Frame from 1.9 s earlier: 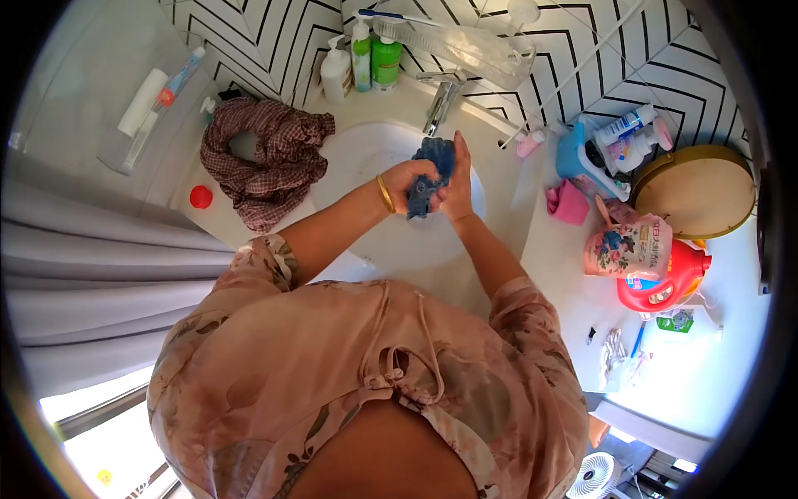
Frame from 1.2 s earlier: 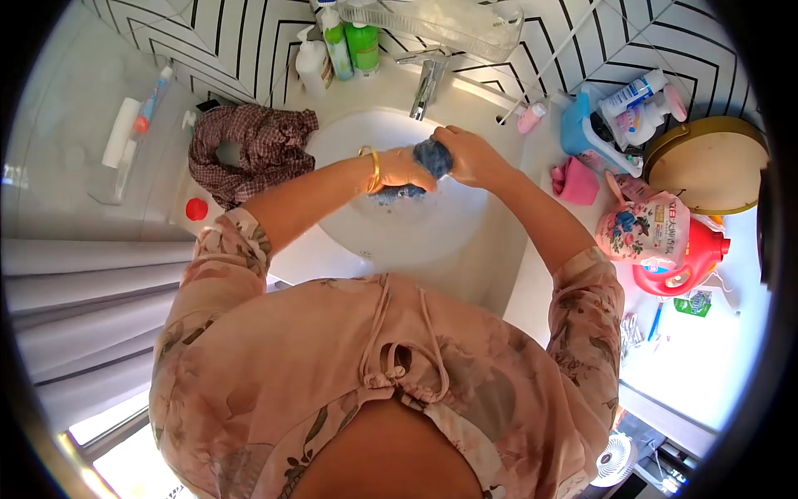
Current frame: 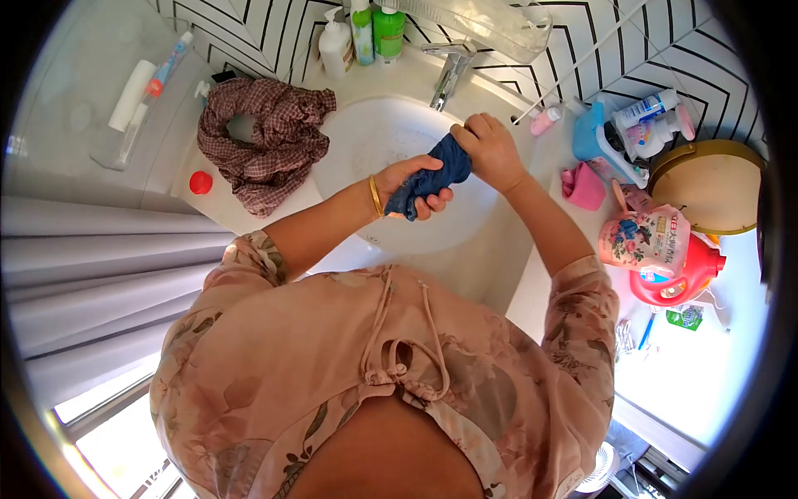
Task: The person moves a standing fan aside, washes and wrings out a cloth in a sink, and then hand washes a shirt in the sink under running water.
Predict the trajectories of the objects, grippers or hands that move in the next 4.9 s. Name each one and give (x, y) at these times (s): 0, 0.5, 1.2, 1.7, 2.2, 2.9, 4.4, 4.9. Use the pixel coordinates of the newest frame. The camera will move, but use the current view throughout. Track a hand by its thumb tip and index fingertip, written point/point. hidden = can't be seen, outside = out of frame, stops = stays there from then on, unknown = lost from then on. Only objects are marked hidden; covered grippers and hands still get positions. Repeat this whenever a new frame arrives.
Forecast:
blue cloth: (434, 173) (450, 155) (430, 175) (473, 170) (481, 130) (441, 196) (598, 327) (564, 344)
left hand: (439, 164)/(456, 181) (434, 176)/(435, 160) (413, 168)/(431, 148) (461, 172)/(481, 203) (478, 172)/(479, 168) (439, 217)/(430, 217) (594, 277)/(596, 273) (536, 281)/(536, 270)
right hand: (465, 143)/(454, 124) (465, 159)/(462, 146) (426, 187)/(428, 181) (522, 151)/(488, 112) (487, 86)/(489, 88) (437, 165)/(459, 156) (635, 335)/(647, 321) (587, 358)/(607, 342)

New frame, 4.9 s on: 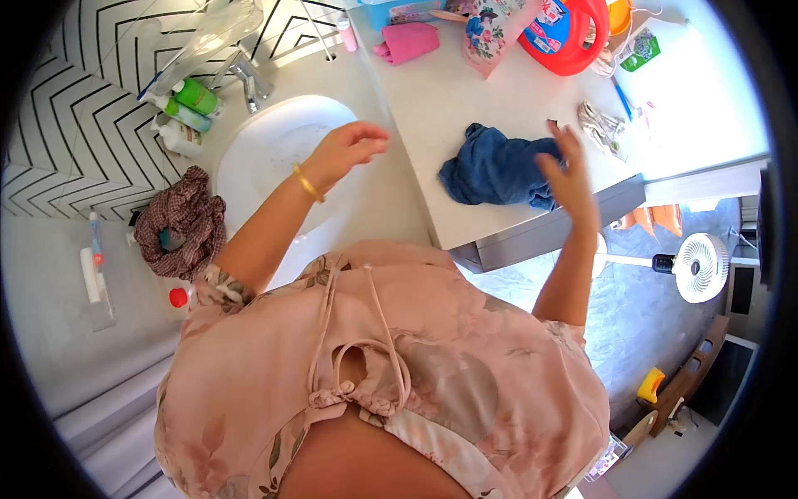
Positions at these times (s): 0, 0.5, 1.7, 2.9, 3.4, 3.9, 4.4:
blue cloth: (499, 170) (556, 146) (562, 140) stops
metal drain stopper: hidden hidden hidden hidden (317, 99) (335, 76) (335, 76)
left hand: (379, 144)/(384, 137) (270, 226)/(273, 226) (258, 216)/(255, 219) stops
right hand: (542, 162)/(549, 128) (548, 149)/(563, 130) (293, 157)/(290, 149) (284, 150)/(290, 142) (315, 104)/(318, 99) (254, 88)/(265, 71) (215, 79)/(225, 74)

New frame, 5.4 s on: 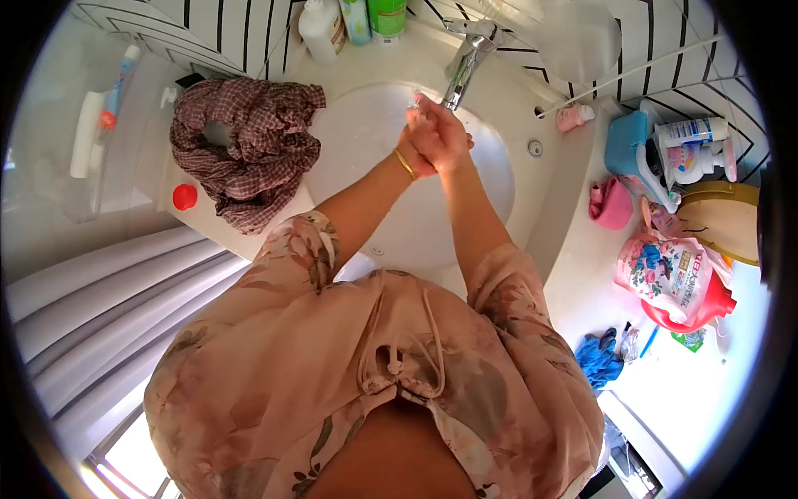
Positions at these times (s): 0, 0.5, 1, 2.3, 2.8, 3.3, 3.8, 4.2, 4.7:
brown plaid shirt: (247, 147) (247, 147) (247, 147) (255, 148) (349, 195) (442, 220) (495, 218) (433, 200) (381, 246)
left hand: (427, 107)/(452, 122) (426, 111)/(432, 116) (391, 112)/(394, 109) (179, 161)/(158, 150) (315, 189)/(283, 121) (359, 218)/(399, 133) (420, 216)/(398, 154) (315, 67)/(330, 3) unknown
right hand: (433, 119)/(423, 115) (421, 123)/(418, 121) (428, 116)/(420, 116) (324, 189)/(329, 162) (428, 230)/(472, 165) (488, 278)/(532, 240) (524, 311)/(576, 280) (513, 275)/(548, 244) (396, 287)/(438, 175)

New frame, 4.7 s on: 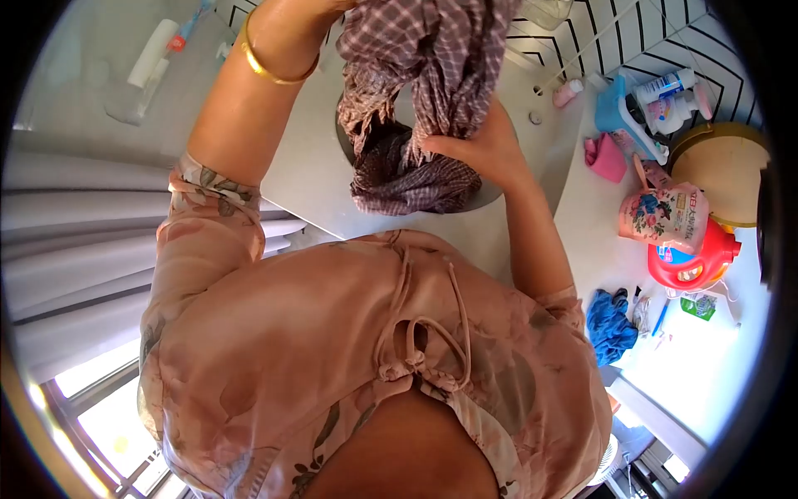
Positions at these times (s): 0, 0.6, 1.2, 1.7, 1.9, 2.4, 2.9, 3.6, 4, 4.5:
brown plaid shirt: (418, 100) (461, 95) (430, 157) (422, 155) (415, 152) (415, 148) (416, 147) (436, 91) (436, 142) (406, 99)
metal drain stopper: (535, 117) (535, 117) (534, 116) (477, 114) (463, 116) (435, 122) (434, 117) hidden hidden hidden
left hand: outside outside (370, 133)/(387, 110) (386, 162)/(398, 143) (384, 170)/(398, 154) (386, 165)/(399, 151) (389, 160)/(399, 144) (356, 41)/(372, 6) (367, 131)/(377, 111) outside
right hand: (427, 143)/(454, 76) (587, 6)/outside (520, 129)/(527, 123) (473, 111)/(478, 107) (436, 124)/(443, 116) (431, 127)/(439, 118) (437, 110)/(444, 112) (516, 109)/(525, 82) (464, 124)/(467, 85) (430, 163)/(457, 114)

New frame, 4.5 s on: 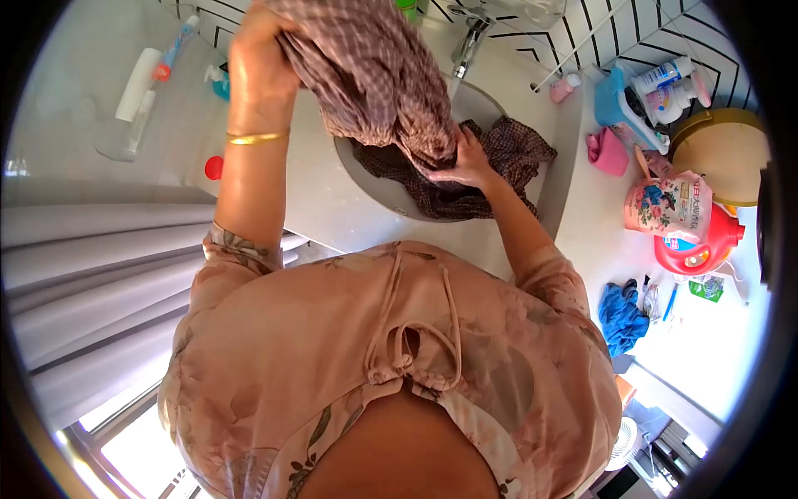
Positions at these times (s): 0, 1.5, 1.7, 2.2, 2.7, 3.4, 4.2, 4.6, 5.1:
brown plaid shirt: (405, 112) (483, 132) (447, 137) (441, 158) (434, 145) (426, 144) (432, 159) (489, 124) (494, 128)
left hand: (267, 21)/outside (396, 127)/(398, 115) (344, 116)/(343, 103) (423, 176)/(427, 133) (420, 181)/(423, 157) (368, 119)/(390, 127) (371, 154)/(378, 150) (341, 70)/(377, 37) (365, 131)/(378, 105)
right hand: (434, 173)/(456, 120) (595, 60)/(597, 43) (557, 120)/(558, 86) (487, 171)/(497, 143) (490, 93)/(502, 89) (450, 143)/(443, 142) (497, 163)/(499, 154) (636, 84)/(631, 81) (642, 64)/(640, 60)

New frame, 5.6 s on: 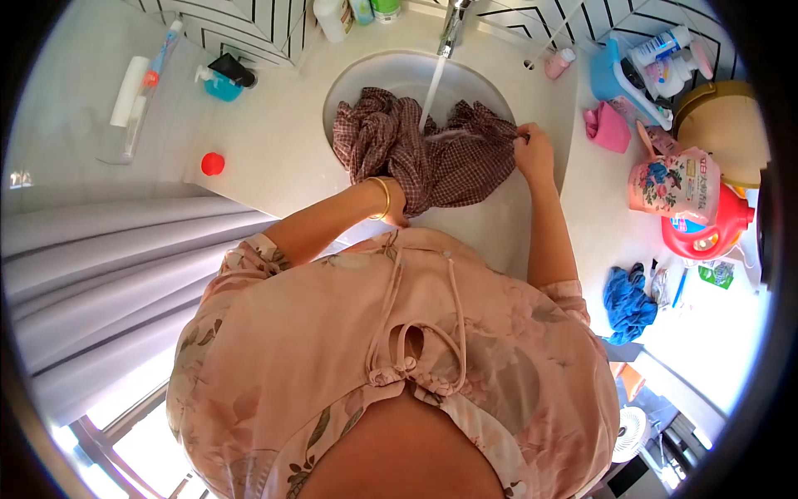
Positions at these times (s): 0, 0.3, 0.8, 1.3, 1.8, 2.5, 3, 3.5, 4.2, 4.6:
brown plaid shirt: (424, 152) (431, 154) (446, 154) (428, 158) (423, 160) (457, 80) (455, 133) (432, 158) (452, 136) (418, 161)
left hand: (406, 231)/(384, 212) (408, 182)/(379, 183) (435, 137)/(409, 113) (420, 129)/(426, 125) (437, 151)/(414, 142) (301, 12)/outside (355, 91)/(376, 65) (380, 157)/(365, 145) (335, 69)/(346, 47) (326, 164)/(323, 142)
right hand: (519, 138)/(521, 126) (533, 137)/(535, 132) (623, 158)/(621, 136) (508, 154)/(522, 136) (479, 165)/(484, 149) (627, 34)/(628, 5) (582, 65)/(577, 30) (501, 236)/(498, 221) (625, 126)/(636, 98) (548, 149)/(561, 124)

